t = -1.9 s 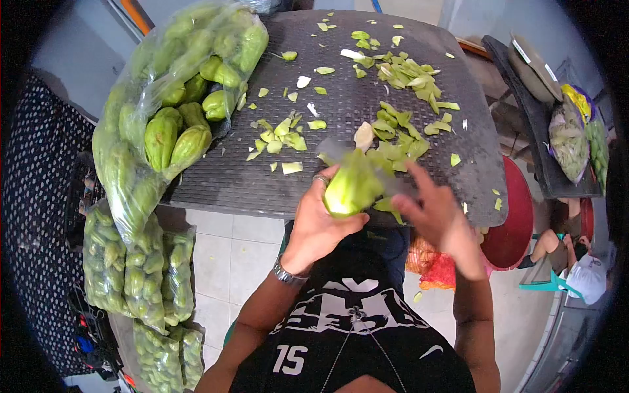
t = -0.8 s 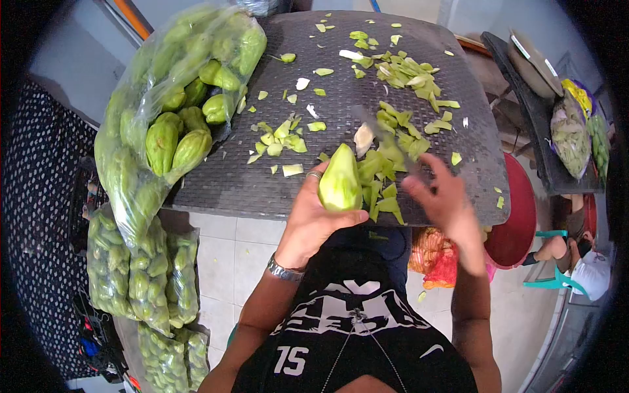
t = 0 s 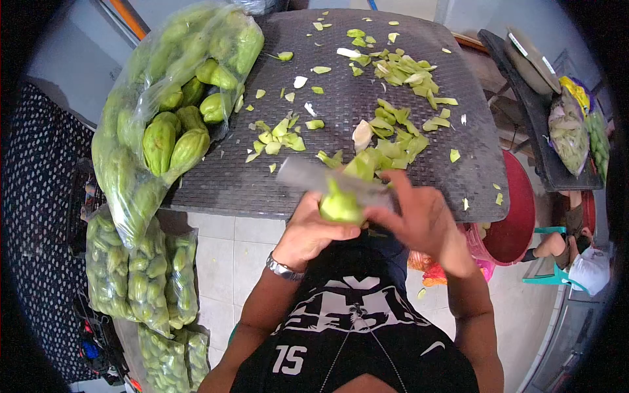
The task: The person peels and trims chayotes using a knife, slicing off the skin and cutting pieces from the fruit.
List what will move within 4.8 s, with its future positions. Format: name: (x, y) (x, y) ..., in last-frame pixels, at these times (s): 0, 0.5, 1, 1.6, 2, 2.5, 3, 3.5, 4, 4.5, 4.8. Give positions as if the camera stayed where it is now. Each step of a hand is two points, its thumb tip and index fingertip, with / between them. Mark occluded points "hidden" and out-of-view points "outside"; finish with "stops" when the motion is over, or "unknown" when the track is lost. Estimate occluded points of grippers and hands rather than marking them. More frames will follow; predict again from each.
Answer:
large kitchen knife: (354, 189) (378, 183) (436, 158) (340, 217) (418, 165) (384, 161) (386, 171) (398, 162) (390, 174) (394, 160) (383, 158)
peeled chayote: (346, 196) (344, 194) (333, 191) (340, 186) (338, 194) (342, 202) (339, 200) (336, 185) (376, 224) (334, 167) (352, 168)
left hand: (358, 232)/(350, 171) (356, 231)/(350, 170) (321, 171)/(346, 167) (321, 162)/(352, 166) (321, 170)/(353, 179) (326, 171)/(357, 185) (323, 169)/(355, 185) (317, 155)/(351, 165) (383, 239)/(383, 162) (305, 149)/(328, 145) (356, 167)/(353, 148)
right hand: (370, 211)/(389, 179) (389, 205)/(412, 179) (453, 150)/(426, 179) (357, 238)/(382, 210) (416, 169)/(420, 179) (397, 185)/(417, 174) (403, 192)/(423, 181) (414, 180)/(430, 183) (409, 203)/(425, 162) (382, 193)/(389, 182) (356, 191)/(362, 177)

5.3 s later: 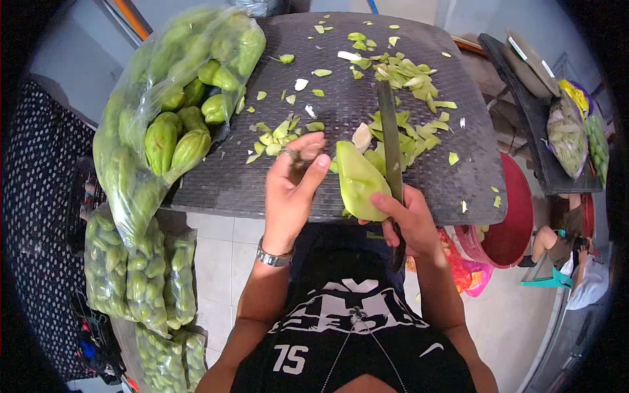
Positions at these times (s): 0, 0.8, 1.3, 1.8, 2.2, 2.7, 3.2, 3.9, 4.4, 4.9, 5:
large kitchen knife: (393, 165) (339, 221) (405, 152) (343, 211) (425, 149) (359, 184) (401, 157) (405, 167) (350, 158) (333, 210) (329, 215)
peeled chayote: (362, 182) (344, 181) (336, 190) (348, 183) (337, 189) (350, 203) (372, 212) (308, 172) (335, 181) (330, 180) (334, 184)
left hand: (323, 155)/(321, 136) (320, 160)/(358, 159) (317, 164)/(351, 163) (326, 164)/(356, 163) (320, 164)/(354, 162) (362, 223)/(364, 182) (377, 251)/(383, 173) (287, 155)/(314, 147) (309, 153)/(338, 154) (309, 146)/(336, 149) (318, 149)/(342, 152)
right hand: (376, 195)/(367, 196) (354, 250)/(379, 212) (413, 180)/(429, 179) (361, 232)/(387, 205) (435, 174)/(444, 179) (382, 205)/(399, 187) (415, 180)/(432, 173) (419, 199)/(438, 171) (350, 211)/(362, 204) (348, 239)/(367, 178) (346, 244)/(365, 177)

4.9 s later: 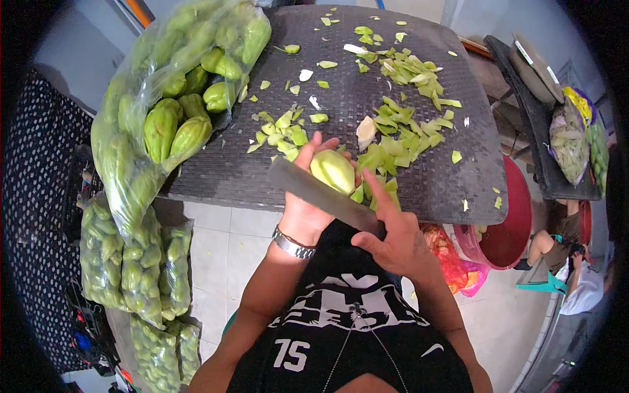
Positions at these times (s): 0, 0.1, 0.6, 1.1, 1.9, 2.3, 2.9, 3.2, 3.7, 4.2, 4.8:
large kitchen knife: (336, 203) (332, 208) (335, 207) (336, 206) (333, 217) (332, 206) (324, 215) (331, 196) (324, 188) (313, 179) (309, 197)
peeled chayote: (333, 172) (338, 177) (344, 179) (346, 179) (350, 191) (354, 191) (349, 195) (354, 193) (351, 186) (344, 179) (342, 189)
left hand: (314, 137)/(341, 141) (323, 140)/(346, 145) (333, 146)/(354, 145) (335, 148)/(358, 145) (342, 155)/(364, 144) (339, 148)/(368, 145) (334, 152)/(361, 151) (322, 157)/(345, 147) (293, 168)/(343, 151) (365, 191)/(340, 145) (360, 206)/(338, 157)
right hand: (351, 233)/(372, 172) (348, 239)/(370, 170) (351, 238)/(371, 171) (353, 238)/(376, 165) (355, 243)/(367, 173) (360, 238)/(376, 167) (364, 244)/(368, 184) (362, 237)/(371, 179) (371, 232)/(384, 175) (358, 230)/(374, 174) (373, 236)/(366, 180)

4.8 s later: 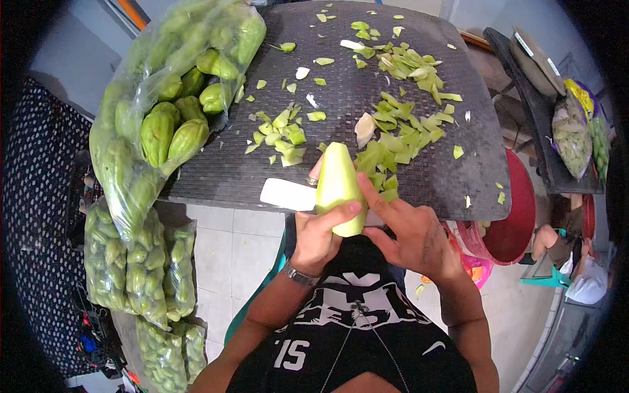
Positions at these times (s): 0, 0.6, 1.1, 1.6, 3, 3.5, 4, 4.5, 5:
large kitchen knife: (307, 197) (307, 196) (312, 186) (313, 198) (346, 195) (355, 196) (370, 197) (370, 188) (375, 173)
peeled chayote: (340, 189) (340, 194) (342, 187) (346, 200) (340, 185) (342, 187) (346, 187) (346, 180) (345, 176)
left hand: (358, 206)/(335, 156) (359, 209)/(341, 164) (366, 202)/(342, 163) (361, 232)/(351, 173) (360, 206)/(353, 163) (364, 205)/(355, 178) (368, 213)/(362, 190) (364, 205)/(362, 185) (367, 198)/(363, 186)
right hand: (373, 236)/(364, 179) (373, 234)/(363, 185) (371, 231)/(366, 186) (384, 243)/(375, 192) (364, 232)/(387, 156) (369, 224)/(398, 151) (406, 213)/(406, 161) (410, 202)/(413, 153) (410, 196)/(422, 153)

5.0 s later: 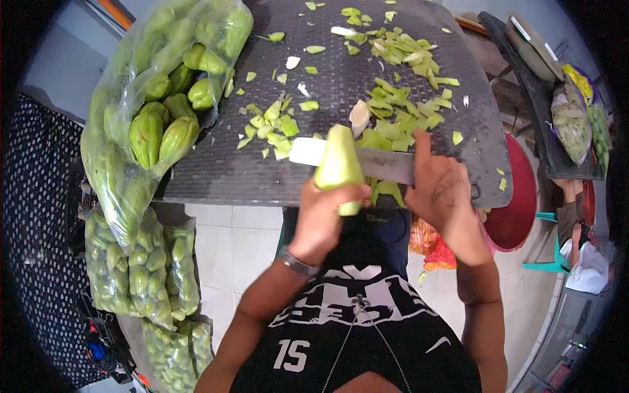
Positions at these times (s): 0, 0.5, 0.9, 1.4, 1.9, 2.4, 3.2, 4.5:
large kitchen knife: (371, 162) (405, 109) (404, 112) (369, 143) (361, 173) (352, 182) (324, 181) (369, 182)
peeled chayote: (340, 167) (305, 147) (292, 154) (272, 125) (278, 129) (285, 127) (323, 149) (310, 131)
peeled chayote half: hidden hidden (319, 157) (336, 120) stops
left hand: (364, 190)/(360, 176) (303, 143)/(318, 136) (282, 148)/(293, 143) (239, 129)/(276, 107) (251, 117)/(285, 99) (255, 108)/(287, 97) (295, 132)/(325, 122) (281, 107)/(308, 97)
right hand: (410, 185)/(420, 140) (435, 154)/(444, 125) (422, 159)/(436, 135) (395, 182)/(390, 155) (383, 214)/(380, 168) (372, 220)/(370, 175) (339, 212)/(355, 156) (388, 219)/(386, 175)

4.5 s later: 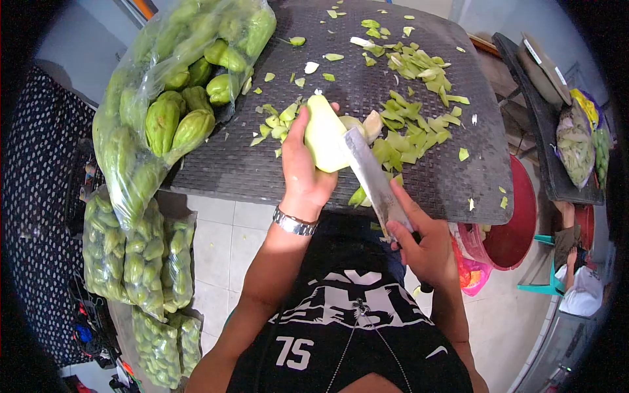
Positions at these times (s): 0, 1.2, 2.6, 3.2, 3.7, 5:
large kitchen knife: (378, 189) (370, 194) (355, 191) (345, 188) (339, 181) (357, 167)
peeled chayote: (326, 136) (332, 134) (334, 139) (329, 145) (345, 153) (351, 165)
left hand: (301, 109)/(327, 103) (300, 110)/(336, 103) (296, 124)/(331, 113) (290, 136)/(324, 118) (317, 149)/(341, 130) (360, 185)/(356, 155)
right hand: (394, 226)/(395, 184) (384, 234)/(385, 192) (383, 231)/(376, 202) (370, 231)/(364, 201) (365, 223)/(360, 195) (372, 217)/(374, 193)

